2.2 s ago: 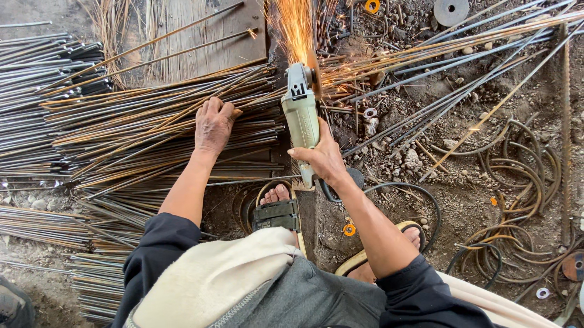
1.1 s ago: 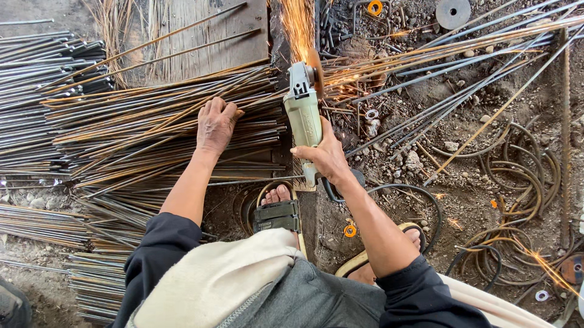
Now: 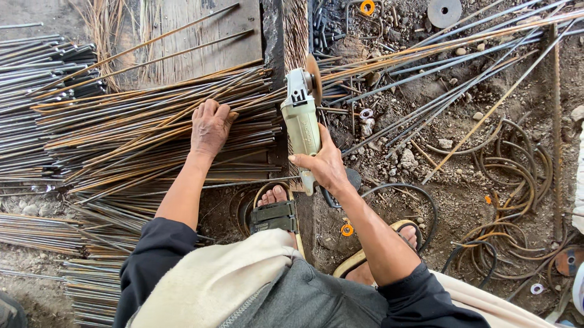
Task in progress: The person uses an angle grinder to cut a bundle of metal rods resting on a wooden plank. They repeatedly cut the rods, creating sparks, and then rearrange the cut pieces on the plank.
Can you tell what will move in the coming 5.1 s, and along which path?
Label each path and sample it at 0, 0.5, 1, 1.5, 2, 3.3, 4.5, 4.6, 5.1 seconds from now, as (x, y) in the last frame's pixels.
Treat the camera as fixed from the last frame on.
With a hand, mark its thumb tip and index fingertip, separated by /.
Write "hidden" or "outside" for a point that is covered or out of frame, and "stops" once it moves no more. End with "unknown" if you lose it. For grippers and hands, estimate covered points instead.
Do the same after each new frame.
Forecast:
pale green angle grinder: (301, 120) (339, 94) (365, 96) (438, 97) (434, 95) (423, 90) (422, 93) (422, 89) (421, 87)
small bunch of short rusty rods: (228, 107) (233, 105) (233, 105) (233, 105) (233, 105) (217, 118) hidden hidden hidden
left hand: (238, 114)/(225, 115) (327, 183)/(319, 167) (324, 172)/(315, 157) (286, 163)/(285, 162) (285, 162)/(285, 162) (281, 110)/(272, 108) (204, 114)/(186, 94) (208, 113)/(186, 93) (199, 87)/(179, 67)
right hand: (287, 156)/(315, 121) (311, 128)/(344, 100) (333, 123)/(373, 100) (403, 115)/(450, 105) (403, 120)/(450, 107) (391, 115)/(442, 101) (389, 114)/(442, 102) stops

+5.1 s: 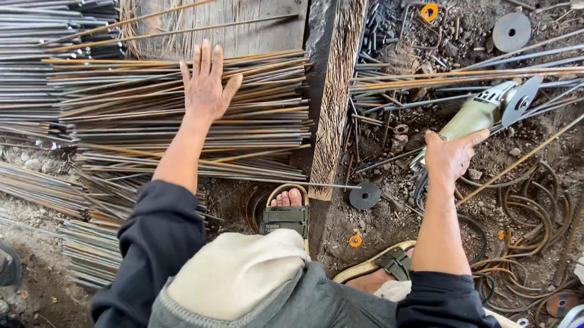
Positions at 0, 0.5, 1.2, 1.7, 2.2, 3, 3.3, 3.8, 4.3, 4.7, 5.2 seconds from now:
pale green angle grinder: (476, 117) (472, 124) (472, 118) (469, 118) (464, 116) (543, 147) (544, 135) (538, 132) (551, 142) (545, 147) (545, 147)
bundle of long rusty rods: (452, 78) (452, 78) (452, 78) (452, 78) (452, 78) (452, 78) (452, 78) (452, 78) (529, 73) (544, 71) (440, 72)
left hand: (239, 75)/(218, 46) (233, 95)/(227, 74) (239, 90)/(218, 67) (239, 74)/(215, 51) (246, 83)/(220, 58) (258, 95)/(234, 70) (282, 111)/(267, 85) (330, 111)/(329, 105) (422, 89)/(419, 81) (434, 78)/(445, 70) (272, 89)/(252, 93)
right hand: (429, 135)/(493, 134) (429, 133)/(492, 134) (429, 134)/(491, 135) (429, 136)/(492, 136) (430, 141)/(487, 134) (539, 181)/outside (541, 157)/outside (531, 140)/(581, 160) (516, 158)/(538, 164) (529, 132)/(543, 131) (565, 120)/(579, 119)

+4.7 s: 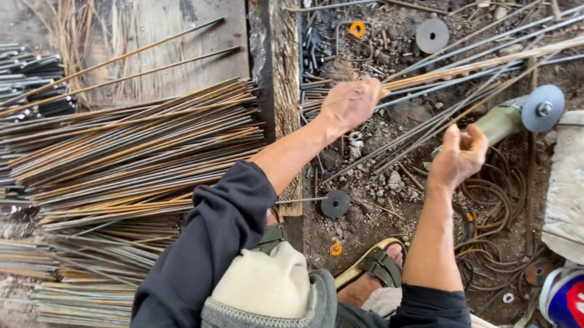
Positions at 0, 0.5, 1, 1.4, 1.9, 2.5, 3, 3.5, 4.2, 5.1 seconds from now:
bundle of long rusty rods: (465, 69) (376, 84) (337, 96) (313, 104) (313, 104) (287, 110) (284, 114) (303, 113) (360, 107) (333, 114)
single thin measuring rod: (287, 201) (262, 203) (235, 205) (243, 196) (247, 177) (250, 119) (244, 121) (262, 122) (244, 134) (223, 143)
left hand: (368, 91)/(377, 81) (221, 123)/(201, 129) (178, 142)/(160, 142) (240, 204)/(231, 191) (228, 182)/(224, 188) (209, 131)/(216, 120) (210, 134)/(211, 126) (248, 135)/(237, 126) (235, 144)/(215, 147) (189, 157)/(169, 161)
right hand: (456, 127)/(468, 125) (483, 113)/(494, 110) (284, 202)/(294, 203) (299, 186)/(292, 188) (348, 144)/(337, 144) (335, 106)/(331, 104) (324, 107)/(319, 104) (324, 115)/(319, 120) (289, 124)/(300, 119) (252, 140)/(258, 129)

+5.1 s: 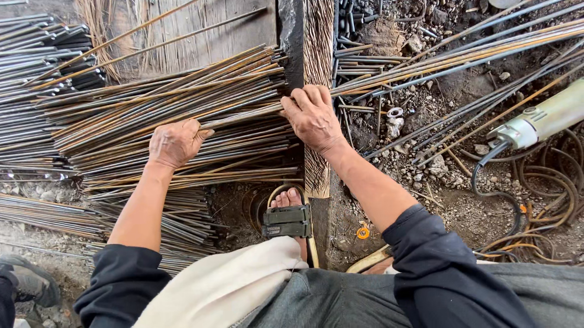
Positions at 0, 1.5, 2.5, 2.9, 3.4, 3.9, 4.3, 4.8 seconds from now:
pale green angle grinder: (552, 115) (552, 115) outside outside (396, 88) (359, 111) (319, 118) (317, 119)
bundle of long rusty rods: (374, 81) (406, 115) (387, 186) (387, 186) (387, 186) (387, 186) (418, 110) (411, 114)
single thin measuring rod: (246, 116) (244, 118) (217, 154) (243, 159) stops
left hand: (212, 131)/(192, 135) (208, 133)/(191, 139) (204, 160)/(193, 144) (252, 176)/(236, 163) (351, 172)/(358, 176) (314, 164)/(314, 173) (249, 126)/(229, 126) (250, 125)/(228, 127)
right hand: (278, 112)/(284, 100) (505, 104)/(571, 132) (535, 119)/(573, 124) (558, 154)/outside (354, 145)/(396, 115) (333, 169)/(372, 127) (314, 173)/(341, 132) (310, 174)/(335, 132)

